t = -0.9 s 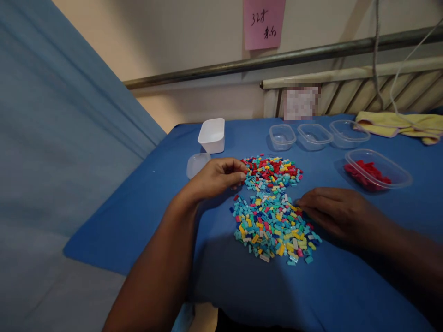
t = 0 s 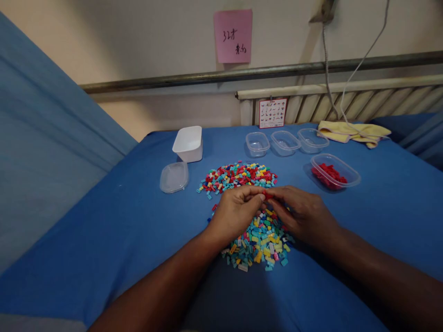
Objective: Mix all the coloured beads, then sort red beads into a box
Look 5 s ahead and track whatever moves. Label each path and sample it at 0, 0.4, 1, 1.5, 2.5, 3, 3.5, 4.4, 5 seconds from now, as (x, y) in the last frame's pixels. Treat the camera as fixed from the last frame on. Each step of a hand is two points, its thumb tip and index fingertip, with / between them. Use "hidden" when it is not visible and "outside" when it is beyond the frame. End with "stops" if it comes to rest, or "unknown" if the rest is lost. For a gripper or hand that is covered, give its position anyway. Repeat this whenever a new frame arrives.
small bunch of red beads: (267, 196) (267, 194) (268, 197) (341, 156) hidden hidden hidden hidden hidden
left hand: (266, 197)/(271, 196) (271, 200)/(267, 199) (275, 201)/(266, 193) (220, 191)/(219, 195) (243, 198)/(245, 200) (249, 193)/(251, 197) (240, 194)/(245, 196) (247, 182)/(245, 177) (235, 190)/(240, 174)
right hand: (272, 203)/(262, 196) (272, 204)/(263, 197) (275, 202)/(269, 202) (338, 161)/(337, 157) (277, 194)/(260, 190) (280, 182)/(271, 178) (282, 181)/(269, 174) (266, 228)/(242, 221) (275, 200)/(267, 198)

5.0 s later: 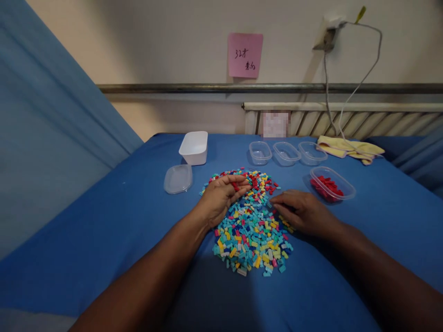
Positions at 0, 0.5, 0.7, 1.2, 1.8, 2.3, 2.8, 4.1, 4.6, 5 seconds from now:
small bunch of red beads: (236, 186) (238, 193) (238, 195) (240, 203) (251, 208) (253, 209) hidden (328, 177) hidden hidden
left hand: (238, 194)/(244, 180) (235, 193)/(240, 191) (247, 213)/(250, 216) (247, 196)/(249, 195) (247, 189)/(259, 195) (249, 190)/(265, 197) (254, 195)/(271, 199) (247, 183)/(252, 179) (260, 206)/(266, 198) (249, 196)/(252, 188)
right hand: (276, 207)/(268, 205) (256, 198)/(255, 201) (259, 198)/(258, 201) (261, 210)/(255, 206) (255, 217)/(244, 205) (256, 215)/(247, 209) (261, 223)/(255, 224) (333, 175)/(327, 172) (272, 195)/(256, 185) (268, 198)/(252, 189)

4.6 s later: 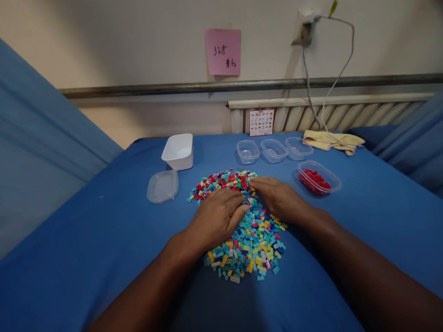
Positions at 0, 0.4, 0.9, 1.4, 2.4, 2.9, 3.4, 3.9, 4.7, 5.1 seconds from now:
left hand: (250, 209)/(256, 200) (238, 200)/(242, 191) (228, 202)/(232, 202) (215, 203)/(222, 205) (202, 205)/(208, 205) (225, 211)/(233, 208) (229, 209)/(232, 209) (241, 199)/(244, 203) (249, 195)/(251, 193) (248, 197)/(252, 188)
right hand: (262, 196)/(245, 187) (259, 199)/(241, 192) (254, 208)/(235, 199) (236, 220)/(226, 204) (269, 187)/(262, 183) (259, 205)/(250, 205) (265, 199)/(254, 196) (259, 198)/(252, 198) (252, 204)/(247, 201) (249, 205)/(243, 202)

